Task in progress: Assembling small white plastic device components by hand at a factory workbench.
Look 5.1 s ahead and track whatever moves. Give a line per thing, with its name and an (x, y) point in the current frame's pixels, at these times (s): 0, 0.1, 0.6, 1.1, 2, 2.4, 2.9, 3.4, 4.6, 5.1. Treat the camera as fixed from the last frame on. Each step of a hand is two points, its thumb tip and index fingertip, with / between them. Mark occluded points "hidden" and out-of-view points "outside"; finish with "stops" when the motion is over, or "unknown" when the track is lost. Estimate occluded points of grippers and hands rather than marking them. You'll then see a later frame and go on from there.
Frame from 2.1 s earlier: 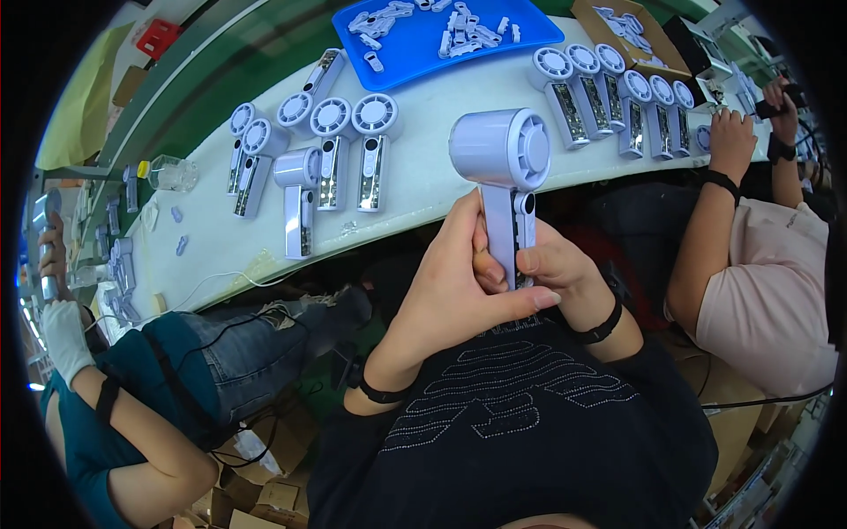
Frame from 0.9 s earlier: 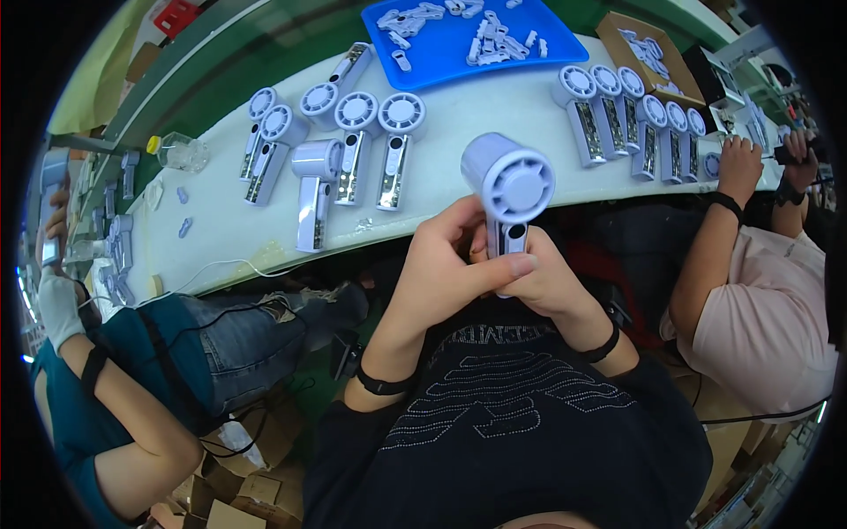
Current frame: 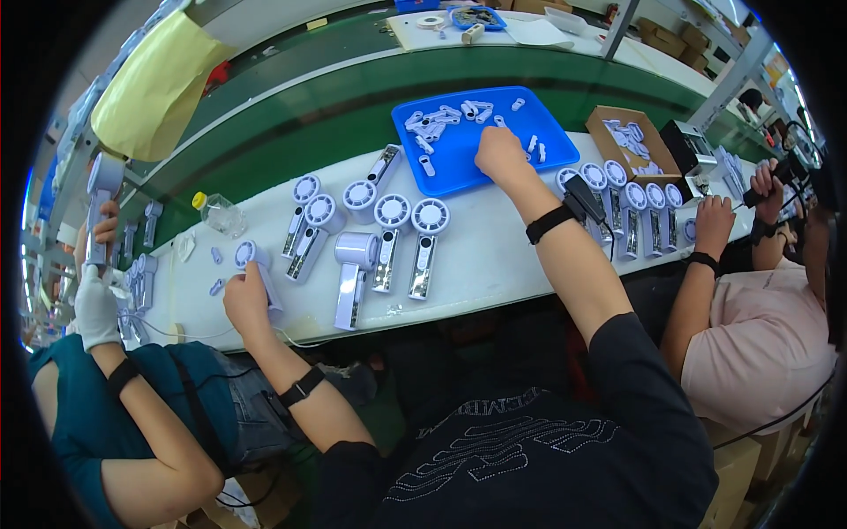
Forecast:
lavender handheld fan: (569, 183) (569, 183) (569, 183) (499, 261) (500, 270) (504, 272) (500, 272) (497, 270) (447, 313) (448, 312)
small lavender handle cover: hidden hidden (613, 211) (523, 258) (499, 270) (499, 271) (500, 274) (500, 269) hidden hidden
left hand: (254, 266)/(241, 281) (256, 274)/(238, 287) (548, 197)/(562, 165) (480, 277)/(461, 239) (487, 283)/(492, 269) (485, 280)/(490, 267) (485, 284)/(491, 271) (492, 292)/(493, 257) (480, 335)/(463, 288) (483, 335)/(464, 285)
right hand: (469, 154)/(484, 145) (476, 154)/(486, 147) (612, 207)/(617, 191) (533, 267)/(533, 254) (510, 283)/(505, 271) (510, 281)/(509, 266) (510, 288)/(509, 270) (508, 290)/(510, 261) (464, 368)/(457, 333) (461, 373)/(463, 349)

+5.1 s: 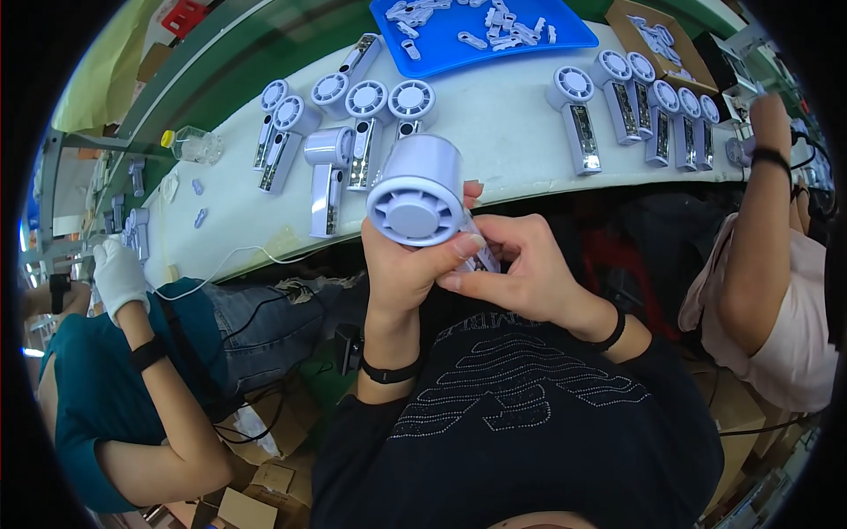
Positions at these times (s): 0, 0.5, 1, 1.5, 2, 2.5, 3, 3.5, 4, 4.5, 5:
lavender handheld fan: (430, 209) (427, 199) (438, 197) (295, 178) (237, 192) (228, 206) stops
lavender handheld fan: (576, 115) (576, 115) (576, 115) (576, 115) (575, 117) (574, 118) (510, 144) stops
small lavender handle cover: (472, 41) (472, 41) (472, 41) (472, 41) (538, 89) (606, 159) (534, 153) (524, 146) (520, 150) stops
left hand: (474, 238)/(452, 175) (472, 233)/(456, 182) (477, 229)/(467, 181) (300, 170)/(307, 156) (236, 181)/(221, 199) (555, 108)/(576, 76) (488, 165)/(477, 119) (509, 158)/(514, 138) (508, 159)/(513, 144) (509, 164)/(511, 142) (505, 171)/(511, 142)
right hand: (450, 284)/(454, 255) (448, 271)/(450, 249) (453, 268)/(453, 245) (483, 160)/(484, 124) (465, 38)/(468, 30) (614, 164)/(611, 142) (549, 158)/(550, 145) (530, 155)/(530, 140) (530, 162)/(528, 147) stops

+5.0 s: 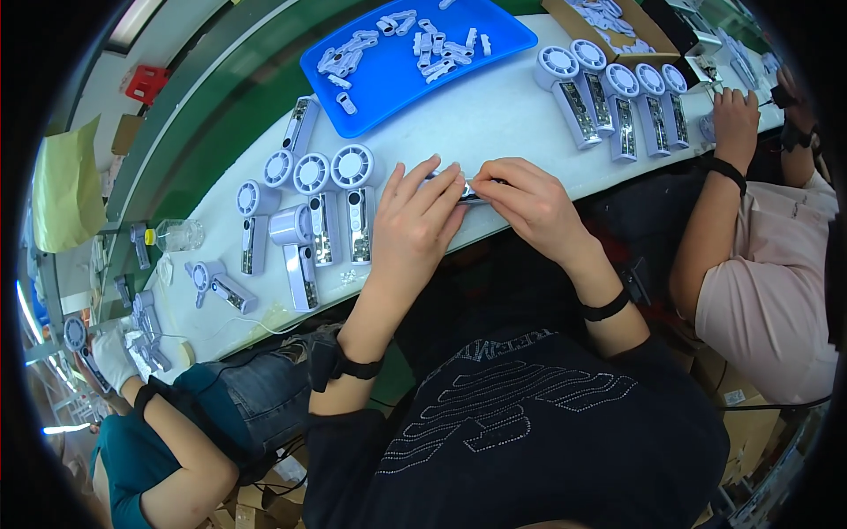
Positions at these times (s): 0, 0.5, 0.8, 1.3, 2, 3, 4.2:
lavender handheld fan: (461, 192) (458, 191) (456, 190) (457, 197) (448, 209) (460, 205) (457, 205)
left hand: (463, 209)/(461, 180) (460, 203)/(453, 168) (459, 202)/(447, 163) (454, 209)/(444, 169) (451, 210)/(447, 191) (450, 212)/(446, 198) (453, 222)/(454, 203)
right hand: (486, 196)/(480, 182) (473, 185)/(463, 165) (465, 197)/(458, 173) (473, 191)/(470, 166) (480, 202)/(466, 186) (482, 205)/(473, 188) (477, 222)/(475, 190)

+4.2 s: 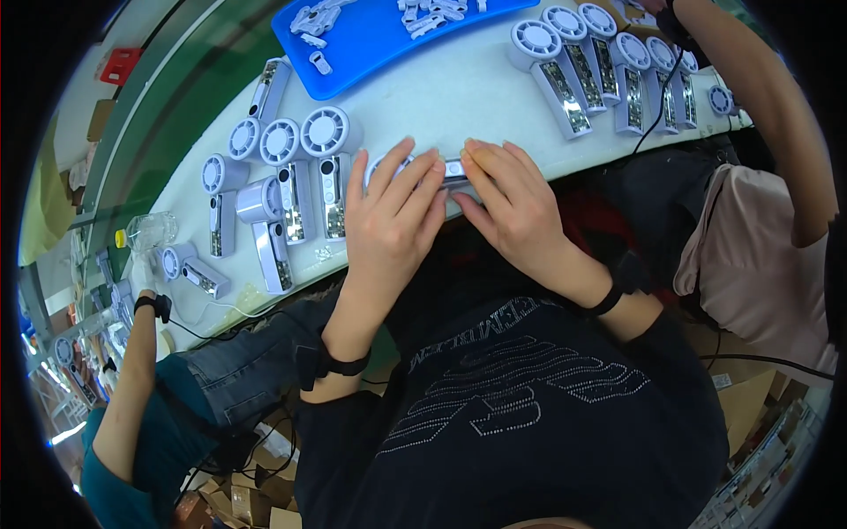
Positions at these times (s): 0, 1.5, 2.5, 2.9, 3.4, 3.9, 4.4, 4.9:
lavender handheld fan: (443, 175) (277, 334) (317, 358) (328, 327) (324, 314) (343, 336) (339, 317) (195, 287)
left hand: (439, 192)/(440, 171) (358, 316)/(362, 200) (410, 346)/(416, 247) (421, 291)/(408, 230) (404, 281)/(389, 231) (418, 329)/(425, 250) (399, 304)/(408, 235) (245, 253)/(226, 233)
right hand: (465, 192)/(463, 158) (390, 329)/(382, 267) (388, 364)/(380, 318) (394, 341)/(395, 317) (391, 337)/(401, 309) (405, 354)/(412, 318) (394, 334)/(410, 300) (387, 189)/(397, 153)

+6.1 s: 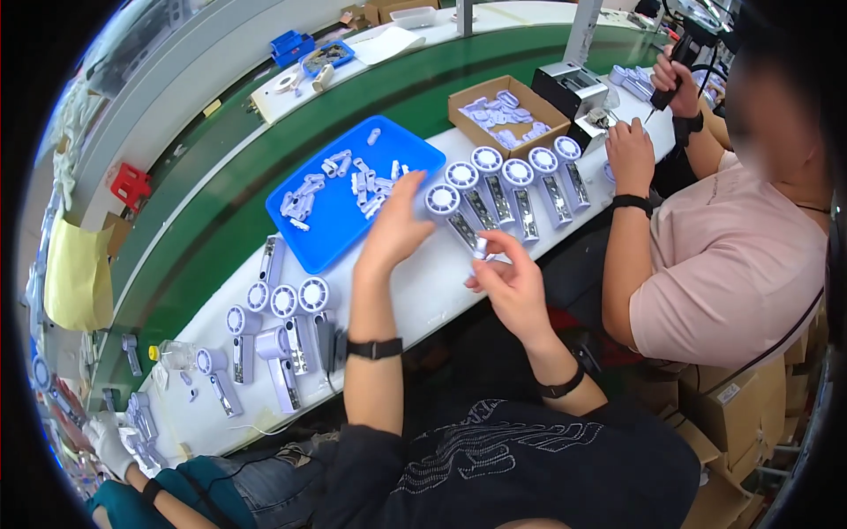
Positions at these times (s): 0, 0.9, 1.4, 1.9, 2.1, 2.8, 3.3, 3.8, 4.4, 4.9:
lavender handheld fan: (454, 218) (384, 314) (394, 315) (396, 316) (396, 316) (391, 316) (387, 315) (338, 374) (218, 350) (221, 362)
small lavender handle cover: (480, 247) (412, 310) (402, 309) (405, 311) (403, 310) (404, 309) hidden hidden hidden hidden
left hand: (418, 215)/(415, 179) (393, 322)/(378, 295) (395, 324)/(394, 307) (395, 324)/(393, 308) (394, 324)/(390, 308) (399, 338)/(396, 308) (394, 366)/(365, 348) (332, 381)/(283, 369) (221, 351)/(205, 358) (389, 244)/(383, 217)
right hand: (470, 261)/(472, 230) (421, 312)/(408, 299) (417, 316)/(411, 306) (415, 317)/(411, 305) (418, 317)/(412, 303) (423, 330)/(409, 308) (423, 331)/(418, 305) (383, 373)/(364, 347) (364, 175)/(368, 171) (456, 213)/(460, 186)

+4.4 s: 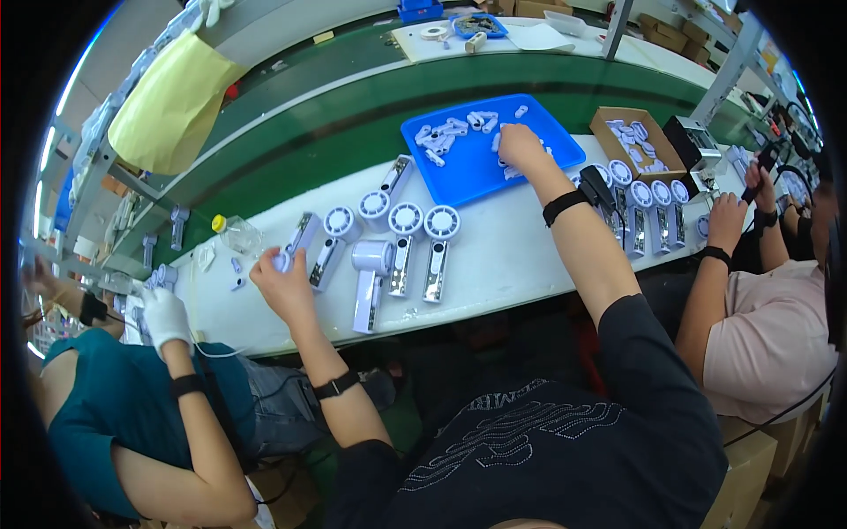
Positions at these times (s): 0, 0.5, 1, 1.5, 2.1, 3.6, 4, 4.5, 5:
lavender handheld fan: (587, 211) (587, 211) (522, 249) (512, 257) (513, 262) (513, 260) (513, 258) (521, 263) (523, 263)
small lavender handle cover: hidden (617, 210) (565, 248) (519, 254) (521, 261) stops
left hand: (296, 250)/(273, 251) (526, 208)/(531, 182) (505, 264)/(499, 224) (510, 264)/(514, 248) (511, 269)/(513, 255) (516, 276)/(521, 250) (512, 267)/(520, 246) (509, 271)/(518, 259) (507, 270)/(511, 257)
right hand: (500, 143)/(502, 140) (601, 205)/(608, 184) (572, 260)/(571, 247) (529, 268)/(527, 253) (535, 275)/(532, 263) (535, 272)/(537, 258) (534, 270)/(536, 258) (538, 274)/(537, 264) (536, 273)/(536, 257)

